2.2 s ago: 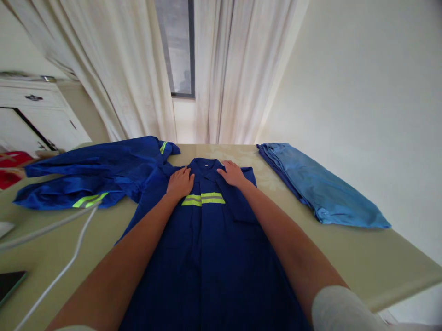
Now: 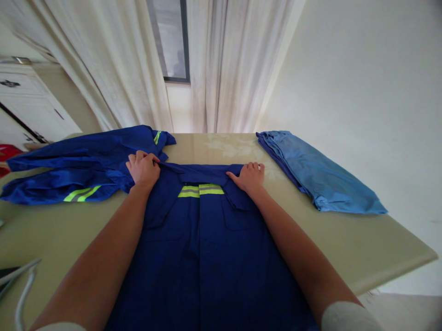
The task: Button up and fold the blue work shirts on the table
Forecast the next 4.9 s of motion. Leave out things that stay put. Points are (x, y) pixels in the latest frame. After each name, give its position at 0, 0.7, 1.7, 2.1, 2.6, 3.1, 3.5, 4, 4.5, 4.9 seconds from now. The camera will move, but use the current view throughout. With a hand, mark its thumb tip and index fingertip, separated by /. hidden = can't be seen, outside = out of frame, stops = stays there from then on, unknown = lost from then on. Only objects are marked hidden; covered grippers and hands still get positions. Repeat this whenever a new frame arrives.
blue work shirt with reflective stripe: (200, 230) (202, 231) (201, 233) (201, 235) (199, 250) (203, 249) (202, 257) (204, 253) (213, 216) (204, 200)
left hand: (155, 163)/(158, 162) (203, 176)/(203, 165) (186, 167)/(180, 161) (180, 167)/(181, 162) (144, 277)/(142, 246) outside outside unknown
right hand: (228, 171)/(244, 167) (230, 168)/(233, 156) (226, 172)/(243, 163) (226, 172)/(242, 163) (239, 169)/(239, 160) (353, 304)/(354, 288) (325, 324)/(319, 311) outside (369, 184)/(324, 188) (279, 194)/(281, 190)

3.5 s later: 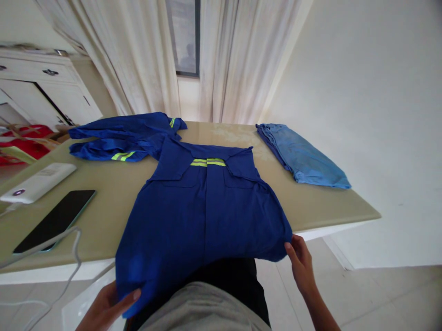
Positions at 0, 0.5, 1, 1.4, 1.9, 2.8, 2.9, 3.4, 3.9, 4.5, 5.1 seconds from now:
blue work shirt with reflective stripe: (206, 207) (206, 211) (216, 170) (209, 169) (207, 206) (210, 195) (209, 194) (208, 193) (210, 203) (207, 202) (208, 198)
right hand: (285, 241)/(285, 240) (289, 269)/(284, 268) (314, 147)/(291, 153) (267, 167)/(269, 167) (277, 202)/(273, 191) (258, 165)/(259, 163) (271, 183)/(275, 186) (284, 222)/(289, 225) (296, 218)/(299, 223) (272, 194)/(275, 204) (269, 172)/(271, 175)

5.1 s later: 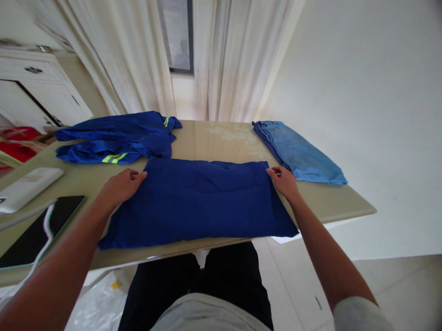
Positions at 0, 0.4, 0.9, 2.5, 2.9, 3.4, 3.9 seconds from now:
blue work shirt with reflective stripe: (206, 199) (205, 199) (205, 193) (205, 190) (207, 191) (259, 210) hidden
left hand: (146, 174)/(138, 178) (156, 160)/(152, 164) (156, 152)/(151, 155) unknown
right hand: (267, 171)/(269, 173) (266, 163)/(266, 165) (262, 161)/(261, 162) (256, 170)/(265, 169) (259, 167)/(258, 169) (328, 170)/(323, 168) unknown

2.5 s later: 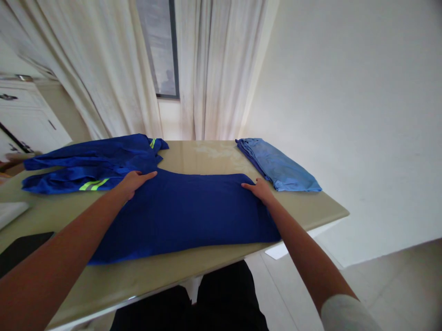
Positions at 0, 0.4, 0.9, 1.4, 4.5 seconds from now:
blue work shirt with reflective stripe: (193, 210) (198, 210) (248, 221) hidden (279, 172)
blue work shirt with reflective stripe and chest logo: (97, 161) (97, 161) (97, 161) (97, 161) (218, 169)
right hand: (242, 185)/(251, 183) (244, 183)/(244, 184) (301, 181)/(297, 179) unknown

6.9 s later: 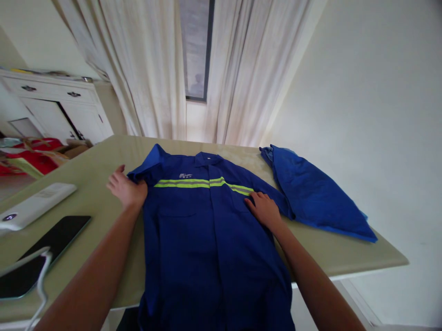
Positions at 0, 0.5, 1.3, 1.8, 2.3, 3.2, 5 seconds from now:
blue work shirt with reflective stripe and chest logo: (211, 225) (210, 222) (245, 216) (231, 207) (229, 199) (224, 193) (235, 199)
left hand: (142, 179)/(125, 167) (148, 176)/(148, 171) (177, 190)/(177, 187) (190, 186)/(184, 183) (186, 231)/(191, 220) (182, 196)/(179, 196) (153, 232)/(147, 228)
right hand: (247, 198)/(250, 196) (250, 187)/(258, 181) (247, 180)/(248, 171) (213, 183)/(219, 174) (215, 174)/(221, 167) (230, 164)/(228, 163) (307, 252)/(304, 232)

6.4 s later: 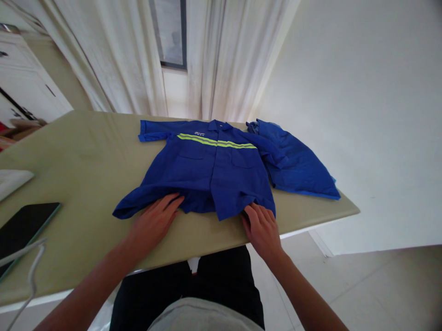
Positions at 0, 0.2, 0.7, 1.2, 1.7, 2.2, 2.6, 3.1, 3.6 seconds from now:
blue work shirt with reflective stripe and chest logo: (211, 167) (211, 168) (213, 180) (212, 186) (198, 192) (198, 192) (198, 192) (190, 186) (196, 187)
left hand: (172, 210)/(183, 200) (169, 210)/(182, 205) (194, 240)/(201, 233) (222, 248)/(218, 255) (160, 187)/(159, 172) (163, 163)/(152, 154) (186, 161)/(187, 153) (188, 163)/(192, 157) (189, 170)/(202, 166)
right hand: (245, 213)/(240, 206) (251, 214)/(242, 205) (237, 241)/(233, 226) (242, 234)/(242, 240) (223, 200)/(226, 180) (205, 171)/(211, 159) (192, 166)/(199, 160) (202, 167)/(199, 164) (200, 171)/(203, 169)

